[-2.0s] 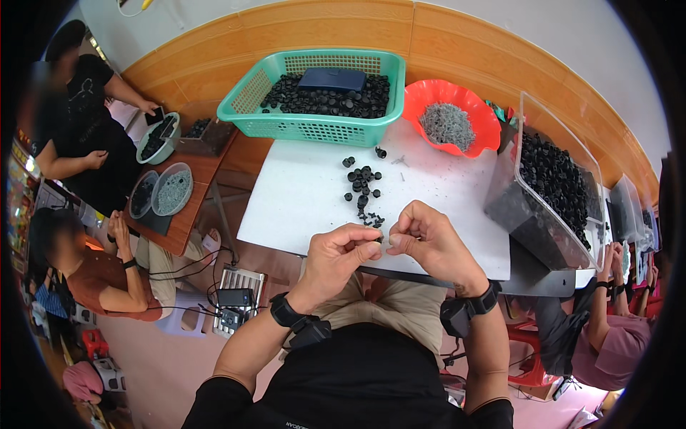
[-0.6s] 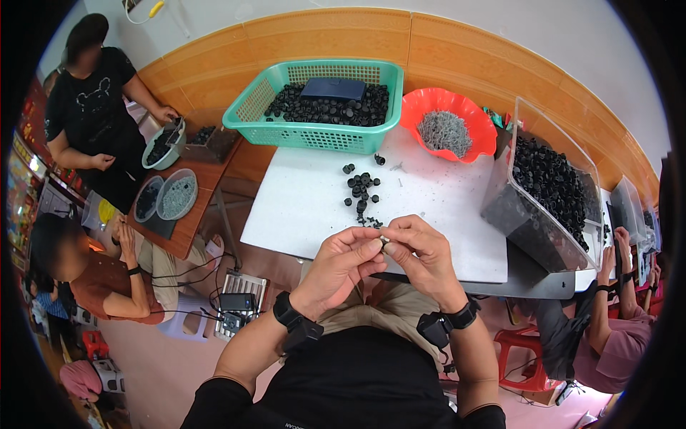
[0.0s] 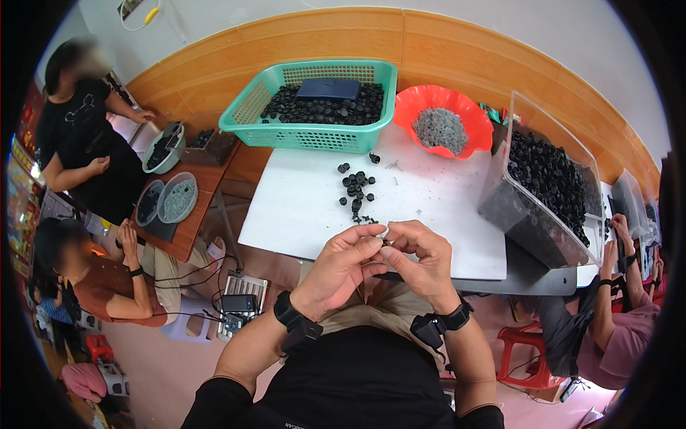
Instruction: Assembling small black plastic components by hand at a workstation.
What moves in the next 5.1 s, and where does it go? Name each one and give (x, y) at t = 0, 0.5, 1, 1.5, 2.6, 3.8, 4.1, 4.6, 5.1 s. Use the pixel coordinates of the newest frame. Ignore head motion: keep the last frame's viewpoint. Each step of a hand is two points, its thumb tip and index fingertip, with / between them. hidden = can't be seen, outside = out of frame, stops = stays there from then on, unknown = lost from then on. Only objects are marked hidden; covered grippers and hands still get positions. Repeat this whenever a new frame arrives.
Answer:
small black plastic insert: (385, 241) (388, 240) (384, 243) (395, 240) (402, 232) (399, 237) (400, 242) (399, 244) (394, 243)
small grey pin: (384, 234) (386, 233) (382, 237) (390, 237) (398, 230) (394, 235) (395, 240) (405, 246) (402, 246)
round black plastic cap: hidden hidden hidden hidden (370, 223) (377, 241) (376, 239) (371, 240) (366, 240)
left hand: (372, 242)/(383, 227) (375, 241)/(385, 230) (372, 243)/(380, 235) (367, 232)/(363, 215) (368, 233)/(369, 215) (376, 251)/(374, 233) (376, 249)/(374, 232) (361, 244)/(368, 231) (353, 243)/(364, 228)
right hand: (385, 251)/(387, 227) (390, 250)/(390, 236) (385, 250)/(389, 236) (393, 248)/(398, 234) (399, 241)/(401, 227) (396, 246)/(399, 232) (396, 250)/(399, 236) (395, 251)/(397, 237) (390, 253)/(393, 237)

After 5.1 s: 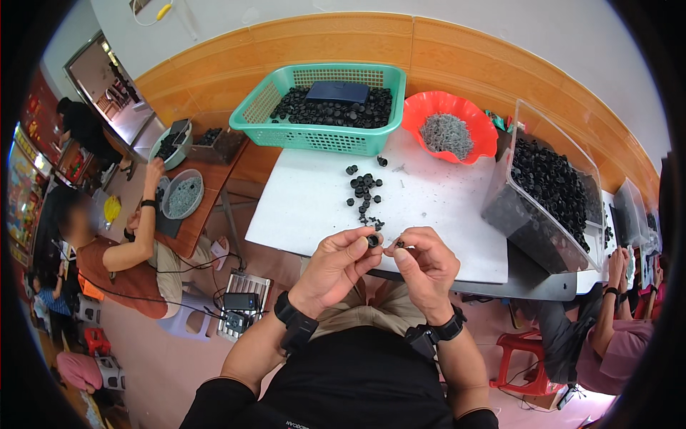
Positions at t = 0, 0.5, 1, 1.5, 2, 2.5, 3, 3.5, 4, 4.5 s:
small black plastic insert: (400, 243) (391, 250) (383, 251) (383, 253) hidden hidden hidden hidden hidden hidden
small grey pin: (407, 247) (384, 251) hidden hidden hidden hidden hidden hidden hidden hidden
round black plastic cap: (372, 240) (373, 243) (376, 249) (378, 252) (379, 254) (380, 256) (384, 254) (385, 255) (385, 256) (385, 260)
left hand: (360, 242)/(370, 229) (360, 245)/(370, 232) (363, 249)/(374, 237) (366, 253)/(372, 243) (366, 255)/(373, 246) (368, 257)/(375, 247) (374, 261)/(381, 247) (378, 260)/(383, 247) (375, 261)/(381, 249) (375, 264)/(383, 256)
right hand: (395, 253)/(399, 238) (389, 258)/(393, 243) (387, 261)/(387, 245) (385, 261)/(385, 245) (385, 265)/(384, 248) (384, 265)/(384, 249) (389, 264)/(389, 250) (391, 263)/(391, 251) (391, 264)/(391, 255) (388, 268)/(390, 257)

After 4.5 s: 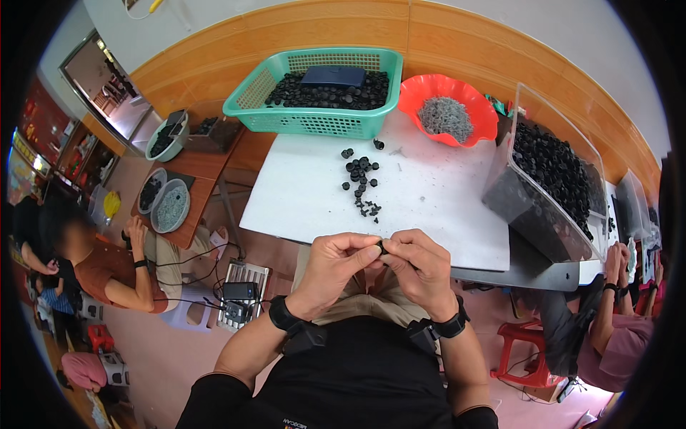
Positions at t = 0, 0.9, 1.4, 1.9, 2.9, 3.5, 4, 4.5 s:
round black plastic cap: (382, 247) (385, 252) (390, 258) (388, 262) (378, 266) hidden hidden hidden
left hand: (372, 250)/(380, 242) (375, 254)/(380, 251) (382, 258)/(385, 260) (380, 262)/(382, 261) (369, 265)/(365, 262) (321, 109)/(314, 102) (342, 188)/(337, 178) (344, 189)/(340, 184)
right hand: (386, 254)/(387, 244) (388, 260)/(390, 248) (390, 269)/(386, 250) (385, 277)/(383, 253) (372, 277)/(372, 261) (397, 231)/(395, 221) (411, 177)/(414, 168) (407, 170)/(407, 163)

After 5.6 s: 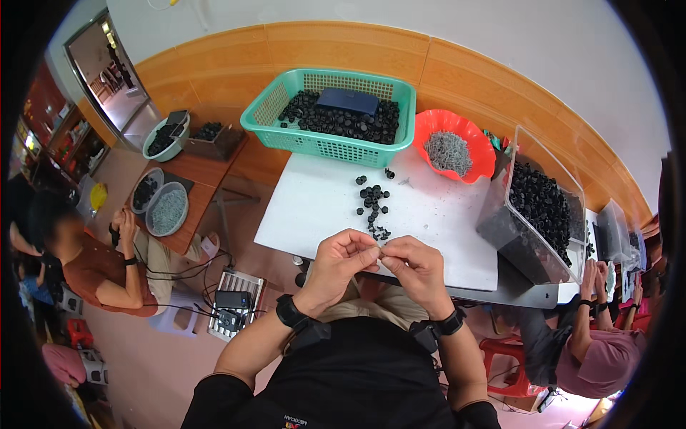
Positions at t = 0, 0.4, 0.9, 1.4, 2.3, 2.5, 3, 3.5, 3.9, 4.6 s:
small black plastic insert: (359, 211) (359, 211) (354, 211) (377, 234) (386, 256) (388, 257) (393, 260) (395, 264) stops
small grey pin: (381, 251) (396, 249) (403, 254) (393, 243) hidden hidden hidden (392, 259) stops
left hand: (374, 250)/(376, 246) (358, 222)/(354, 209) (357, 216)/(353, 209) (375, 240)/(374, 227) (382, 262)/(386, 251) (385, 265)/(389, 254) (391, 266)/(391, 249) (394, 268)/(394, 250) (391, 266)/(395, 254) (386, 259)/(394, 254)
right hand: (385, 259)/(382, 251) (400, 251)/(401, 247) (408, 254)/(408, 252) (397, 244)/(394, 242) (390, 257)/(392, 256) (392, 256)/(392, 258) (398, 261)/(395, 252) (394, 272)/(394, 257) (398, 271)/(401, 255) (397, 270)/(401, 256)

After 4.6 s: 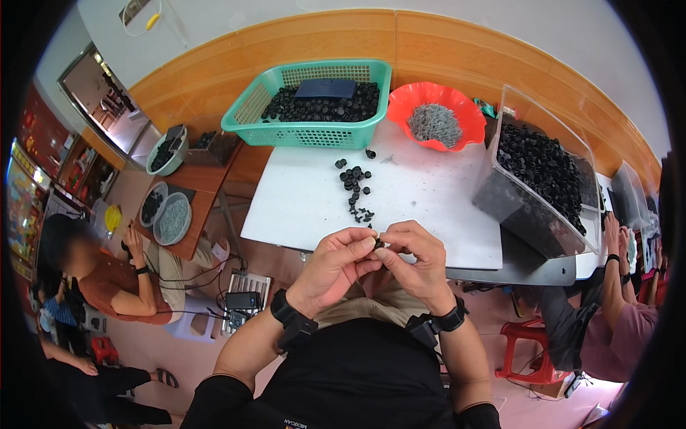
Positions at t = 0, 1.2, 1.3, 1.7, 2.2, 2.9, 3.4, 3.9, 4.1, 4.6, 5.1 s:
small black plastic insert: (378, 242) (367, 234) (366, 235) (368, 238) (396, 228) (402, 230) (403, 229) (381, 226) (379, 228) (385, 224) (379, 228)
small grey pin: (377, 237) (365, 229) (364, 230) (365, 233) (390, 227) (397, 229) (396, 227) (375, 224) (374, 226) (380, 223) (373, 228)
round black plastic cap: (344, 177) (344, 177) (344, 177) (344, 177) (344, 177) (340, 177) (333, 199) (358, 227) (364, 233) (365, 225) (361, 226)
left hand: (367, 241)/(376, 236) (352, 231)/(363, 231) (352, 233)/(362, 232) (355, 237)/(362, 234) (336, 198)/(334, 188) (341, 185)/(340, 175) (336, 206)/(336, 195) (358, 236)/(355, 218) (365, 240)/(362, 222) (359, 231)/(366, 216) (350, 230)/(360, 216)
right hand: (380, 253)/(381, 237) (365, 241)/(370, 228) (364, 241)/(369, 228) (367, 245)/(371, 232) (392, 237)/(396, 225) (399, 238)/(401, 227) (401, 236)/(402, 227) (379, 234)/(380, 222) (376, 235)/(377, 222) (381, 232)/(383, 219) (376, 233)/(378, 221)

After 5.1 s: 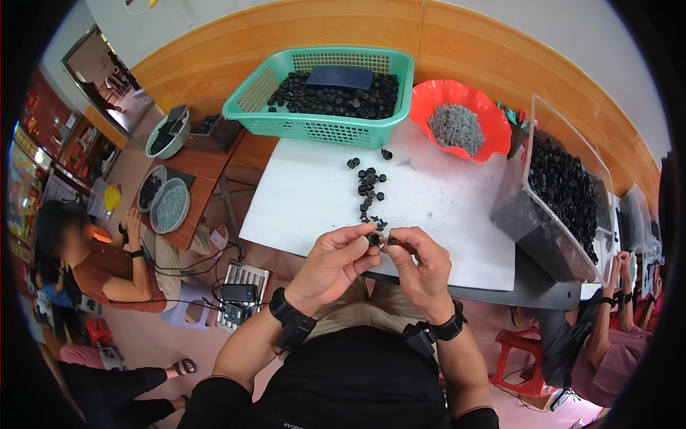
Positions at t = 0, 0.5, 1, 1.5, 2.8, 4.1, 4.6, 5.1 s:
round black plastic cap: (373, 238) (374, 242) (373, 247) (376, 251) (379, 257) (385, 265) stops
left hand: (359, 241)/(371, 225) (359, 244)/(373, 228) (359, 247)/(372, 235) (364, 251)/(376, 238) (366, 257)/(376, 244) (372, 261)/(380, 247) (371, 266)/(380, 252) (375, 266)/(385, 256)
right hand: (389, 246)/(391, 234) (383, 250)/(385, 237) (381, 254)/(381, 242) (383, 257)/(381, 241) (384, 261)/(385, 246) (389, 266)/(388, 254) stops

